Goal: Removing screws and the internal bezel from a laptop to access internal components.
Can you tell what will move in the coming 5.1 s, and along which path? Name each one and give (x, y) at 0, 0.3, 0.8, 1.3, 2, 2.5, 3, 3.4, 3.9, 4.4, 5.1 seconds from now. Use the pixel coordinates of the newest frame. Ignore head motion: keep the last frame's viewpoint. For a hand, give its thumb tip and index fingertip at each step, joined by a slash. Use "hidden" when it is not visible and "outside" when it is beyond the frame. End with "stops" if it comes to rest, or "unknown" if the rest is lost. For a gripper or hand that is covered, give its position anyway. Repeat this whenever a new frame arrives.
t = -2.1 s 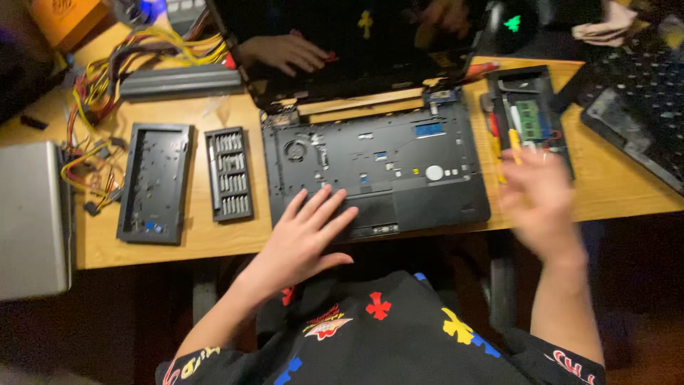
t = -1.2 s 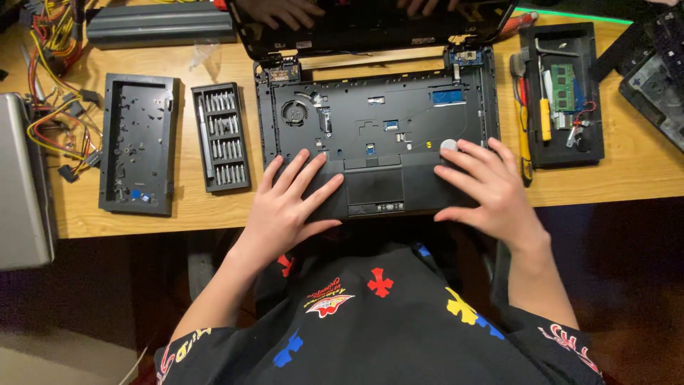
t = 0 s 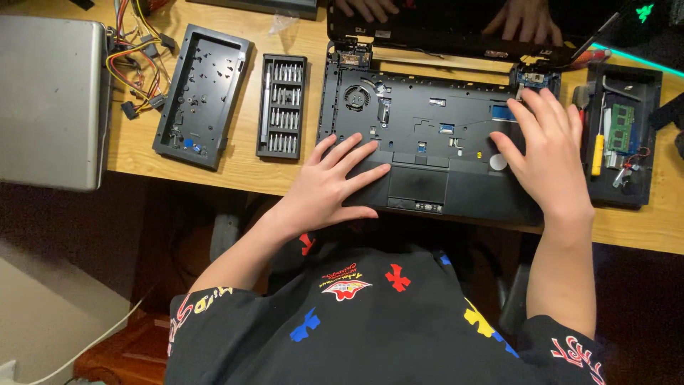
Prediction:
left hand: (374, 213)/(386, 164) (394, 217)/(400, 168) (399, 215)/(401, 164) (403, 211)/(421, 197) (401, 212)/(420, 198) (399, 209)/(424, 197) (399, 209)/(424, 197) (374, 184)/(388, 168) (267, 86)/(260, 73) (270, 78)/(264, 58) (266, 66)/(258, 62)
right hand: (494, 137)/(514, 106) (520, 119)/(537, 99) (521, 103)/(533, 99) (477, 95)/(483, 82) (505, 93)/(484, 82) (516, 92)/(492, 71) (437, 172)/(432, 157) (444, 170)/(438, 157) (440, 172)/(434, 160) (441, 176)/(435, 164) (445, 180)/(439, 168)

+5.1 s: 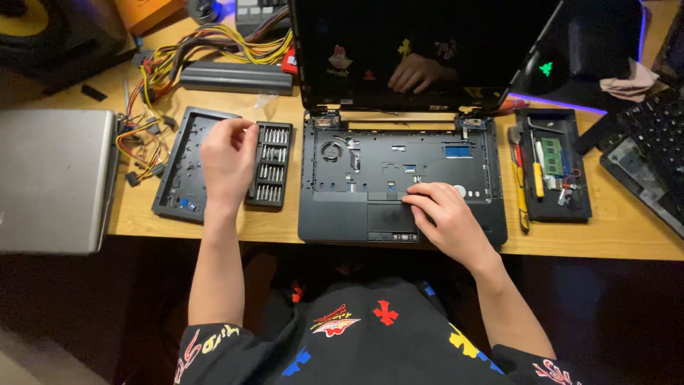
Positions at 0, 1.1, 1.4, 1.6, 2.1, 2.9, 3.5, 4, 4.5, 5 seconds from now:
silver precision screwdriver: hidden (405, 222) (410, 217) (415, 222) (441, 231) (439, 223) (431, 222) (427, 219) (426, 222) (427, 225)
left hand: (257, 130)/(250, 127) (396, 224)/(396, 216) (392, 219)/(391, 212) (390, 220)/(389, 214) (378, 202)/(377, 201) (389, 213)/(377, 212) (387, 213)/(382, 211) (385, 211)/(378, 210) (388, 218)/(382, 215) (393, 224)/(389, 224)
right hand: (415, 209)/(408, 198) (426, 224)/(414, 222) (435, 221)/(425, 217) (434, 223)/(423, 221) (443, 229)/(434, 223) (442, 230)/(436, 217) (438, 230)/(433, 220) (434, 228)/(429, 220) (435, 231)/(433, 223) (429, 232)/(431, 220)

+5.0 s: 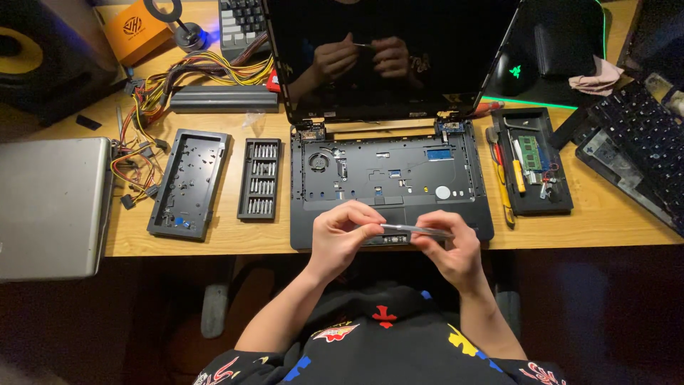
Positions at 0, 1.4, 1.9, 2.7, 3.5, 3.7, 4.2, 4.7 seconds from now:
left hand: (381, 230)/(377, 230) (383, 230)/(377, 231) (381, 228)/(376, 229) (381, 230)/(378, 226) outside unknown

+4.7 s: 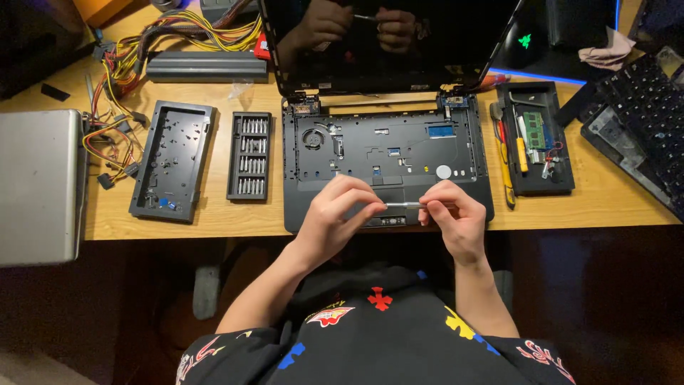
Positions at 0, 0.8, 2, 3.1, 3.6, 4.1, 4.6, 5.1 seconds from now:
silver precision screwdriver: (415, 205) (465, 149) (422, 134) (426, 128) (426, 130) (427, 135) (423, 137) (422, 139)
left hand: (379, 210)/(374, 201) (409, 207)/(406, 178) (410, 204)/(412, 177) (422, 196)/(421, 165) (422, 195)/(422, 164) (422, 196)/(423, 165) (423, 195)/(419, 173) (421, 192)/(419, 171)
right hand: (428, 204)/(422, 200) (472, 147)/(475, 137) (416, 118)/(430, 117) (422, 131)/(424, 109) (429, 128)/(424, 108) (427, 129)/(440, 116) (429, 137)/(423, 123) (421, 135)/(439, 123)

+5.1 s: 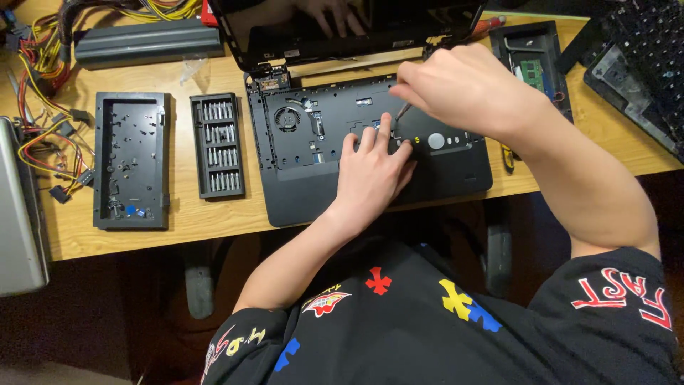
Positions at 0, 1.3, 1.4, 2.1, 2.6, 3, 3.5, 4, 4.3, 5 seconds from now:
silver precision screwdriver: (405, 108) (408, 107) (410, 105) (447, 144) (436, 138) (431, 135) (427, 129) (428, 128) (427, 129) (443, 120)
left hand: (409, 166)/(405, 144) (404, 158)/(407, 141) (405, 157)/(406, 142) (393, 119)/(389, 119) (401, 107)/(395, 108) (391, 106)/(390, 103) (387, 105)/(382, 97) (385, 95)/(383, 90) (367, 103)/(362, 99) (129, 112)/(117, 116)
right hand: (403, 103)/(423, 87) (414, 102)/(426, 89) (426, 99)/(417, 96) (452, 152)/(447, 140) (442, 144)/(437, 135) (440, 140)/(435, 132) (439, 134)/(436, 126) (440, 132)/(437, 124) (440, 133)/(436, 124) (453, 124)/(452, 119)

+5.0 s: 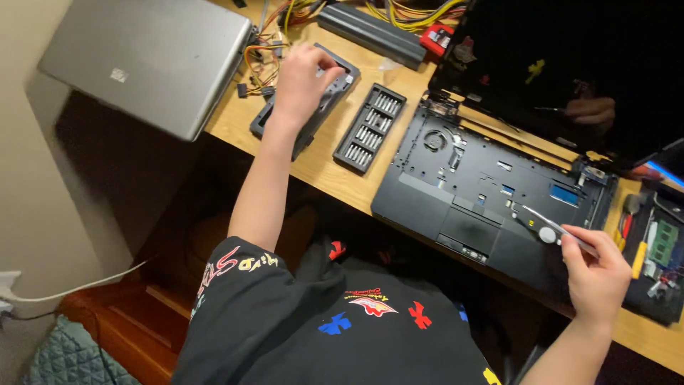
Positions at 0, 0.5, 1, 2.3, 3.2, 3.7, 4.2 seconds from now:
silver precision screwdriver: (558, 229) (553, 229) (555, 227) (466, 174) (459, 170) (455, 174) (451, 178)
left hand: (338, 72)/(329, 69) (328, 67)/(325, 61) (360, 67)/(351, 79) (449, 255)/(465, 216) (451, 255)/(465, 216) (445, 186)/(446, 169) (451, 180)/(447, 174)
right hand: (566, 237)/(566, 233) (561, 236)/(563, 232) (564, 235)/(567, 227) (474, 178)/(478, 170) (452, 157)/(467, 148) (464, 173)/(457, 150) unknown

